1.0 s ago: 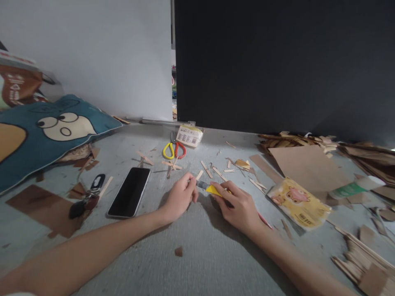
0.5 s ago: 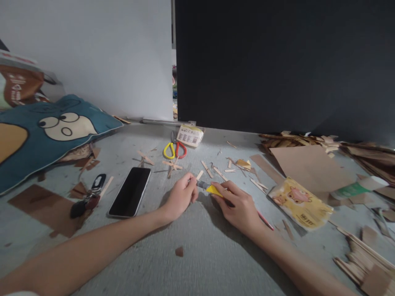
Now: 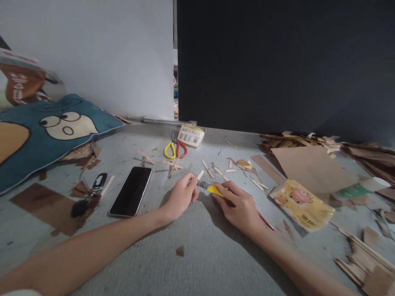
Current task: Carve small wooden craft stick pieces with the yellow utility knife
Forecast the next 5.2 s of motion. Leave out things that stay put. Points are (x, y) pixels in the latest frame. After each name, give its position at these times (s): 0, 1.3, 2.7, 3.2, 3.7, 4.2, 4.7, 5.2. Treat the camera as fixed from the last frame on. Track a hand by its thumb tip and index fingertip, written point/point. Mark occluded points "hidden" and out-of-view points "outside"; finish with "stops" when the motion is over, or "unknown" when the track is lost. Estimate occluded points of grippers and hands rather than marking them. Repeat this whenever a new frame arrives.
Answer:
yellow utility knife: (215, 191) (224, 185) (217, 200) (216, 205) (215, 194) (216, 196) (215, 200) (216, 200)
left hand: (198, 177)/(195, 189) (200, 176)/(201, 179) (202, 182)/(200, 190) (200, 182)/(201, 187) (202, 180)/(203, 178) (201, 180)/(201, 183) (199, 180)/(199, 189) (200, 181)/(199, 190)
right hand: (216, 193)/(209, 185) (225, 188)/(218, 183) (214, 198)/(208, 183) (209, 195)/(204, 186) (217, 194)/(212, 180) (214, 196)/(209, 182) (212, 202)/(208, 183) (208, 195)/(207, 183)

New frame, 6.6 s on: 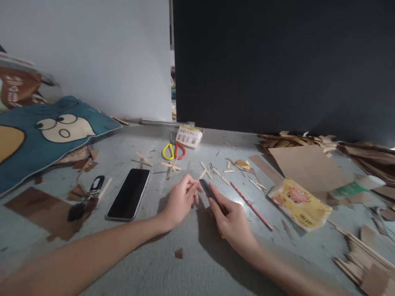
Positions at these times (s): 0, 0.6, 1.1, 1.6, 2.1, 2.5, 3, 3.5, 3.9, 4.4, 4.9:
yellow utility knife: (212, 200) (212, 202) (215, 204) (221, 199) (219, 198) (231, 194) (225, 193) (226, 194) (225, 196) (223, 201) (220, 204)
small wooden craft stick: (201, 176) (201, 176) (201, 174) (200, 174) (201, 174) (199, 183) (194, 182) (193, 175) (195, 172) (201, 174) (201, 175)
left hand: (200, 182)/(198, 190) (198, 183)/(197, 191) (200, 181)/(197, 186) (202, 180)/(201, 180) (203, 181)/(202, 181) (200, 180)/(197, 185) (197, 176)/(190, 181) (197, 177)/(198, 180) (200, 179)/(199, 181) (202, 181)/(199, 189) (202, 183)/(199, 192)
right hand: (209, 199)/(207, 185) (206, 197)/(204, 185) (210, 194)/(205, 184) (213, 196)/(209, 181) (212, 197)/(208, 182) (224, 196)/(221, 180) (220, 195)/(216, 186) (220, 194)/(215, 186) (217, 196)/(211, 186) (216, 198)/(209, 182) (213, 199)/(206, 186)

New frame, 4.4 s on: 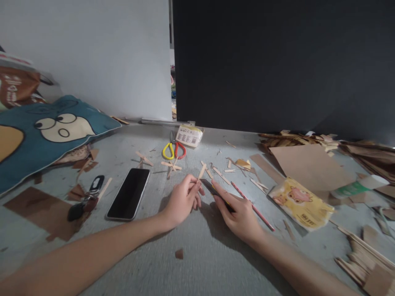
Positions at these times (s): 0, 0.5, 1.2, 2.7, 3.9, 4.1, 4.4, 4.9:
yellow utility knife: (223, 201) (221, 203) (212, 205) (211, 209) (213, 210) (213, 210) (215, 199) (216, 205)
right hand: (217, 198)/(210, 182) (214, 199)/(207, 185) (208, 195)/(203, 186) (207, 196)/(204, 186) (208, 196)/(201, 186) (208, 196)/(200, 186) (212, 196)/(209, 181) (211, 202)/(202, 186)

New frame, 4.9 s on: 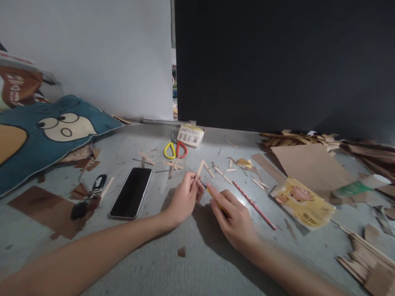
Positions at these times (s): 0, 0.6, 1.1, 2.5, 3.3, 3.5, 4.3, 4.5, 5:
yellow utility knife: (218, 204) (218, 204) (233, 186) (241, 209) (235, 212) (235, 212) (236, 211) (237, 211) (237, 221)
small wooden craft stick: (199, 171) (200, 171) (210, 178) (204, 201) (204, 204) stops
left hand: (200, 178)/(200, 183) (201, 179)/(200, 185) (204, 183)/(208, 189) (199, 188)/(200, 188) (199, 189)/(199, 188) (198, 189)/(199, 188) (198, 189)/(199, 189) (199, 187)/(198, 188) (203, 184)/(203, 186)
right hand: (213, 201)/(204, 185) (213, 201)/(202, 188) (236, 192)/(225, 180) (219, 202)/(211, 199) (217, 207)/(206, 205) (217, 207)/(206, 205) (216, 205)/(207, 205) (216, 205)/(207, 204) (217, 204)/(207, 201)

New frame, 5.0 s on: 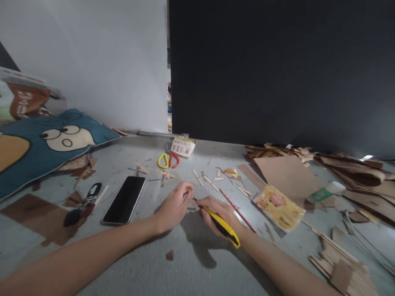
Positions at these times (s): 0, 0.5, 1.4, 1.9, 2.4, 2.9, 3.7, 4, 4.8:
yellow utility knife: (221, 224) (221, 224) (219, 216) (217, 214) (216, 216) (221, 208) (226, 197) stops
small wooden craft stick: (192, 210) (193, 208) (195, 187) (196, 184) (191, 181) (196, 182) (201, 193) (201, 196) (201, 200)
left hand: (193, 190)/(193, 193) (193, 193)/(194, 193) (195, 196)/(198, 190) (196, 193)/(197, 187) (194, 189)/(193, 183) (196, 188)/(195, 189) (197, 197)/(200, 199) (199, 199)/(204, 199) (201, 201)/(203, 205)
right hand: (204, 209)/(196, 205) (204, 207)/(195, 204) (205, 206)/(198, 195) (206, 204)/(197, 190) (205, 206)/(199, 195) (207, 197)/(203, 191) (209, 188)/(209, 199) (207, 188)/(209, 198) (207, 188)/(208, 195)

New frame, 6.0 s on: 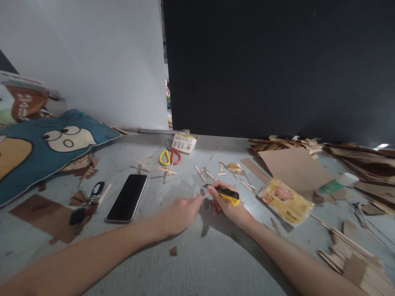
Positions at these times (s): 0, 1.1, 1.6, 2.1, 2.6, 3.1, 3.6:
yellow utility knife: (225, 193) (218, 211) (216, 212) (213, 211) (211, 209) (224, 211) (219, 207)
small wooden craft stick: (204, 196) (195, 178) (196, 178) (194, 177) (194, 175) (180, 171) (192, 175)
left hand: (199, 204)/(200, 209) (195, 187)/(195, 195) (196, 188)/(193, 197) (194, 186)/(192, 196) (195, 184)/(192, 193) (186, 175)/(182, 189) (195, 180)/(190, 191)
right hand: (206, 187)/(210, 195) (208, 202)/(200, 193) (206, 205)/(198, 190) (204, 204)/(194, 191) (203, 203)/(193, 190) (213, 201)/(204, 194) (208, 200)/(204, 192)

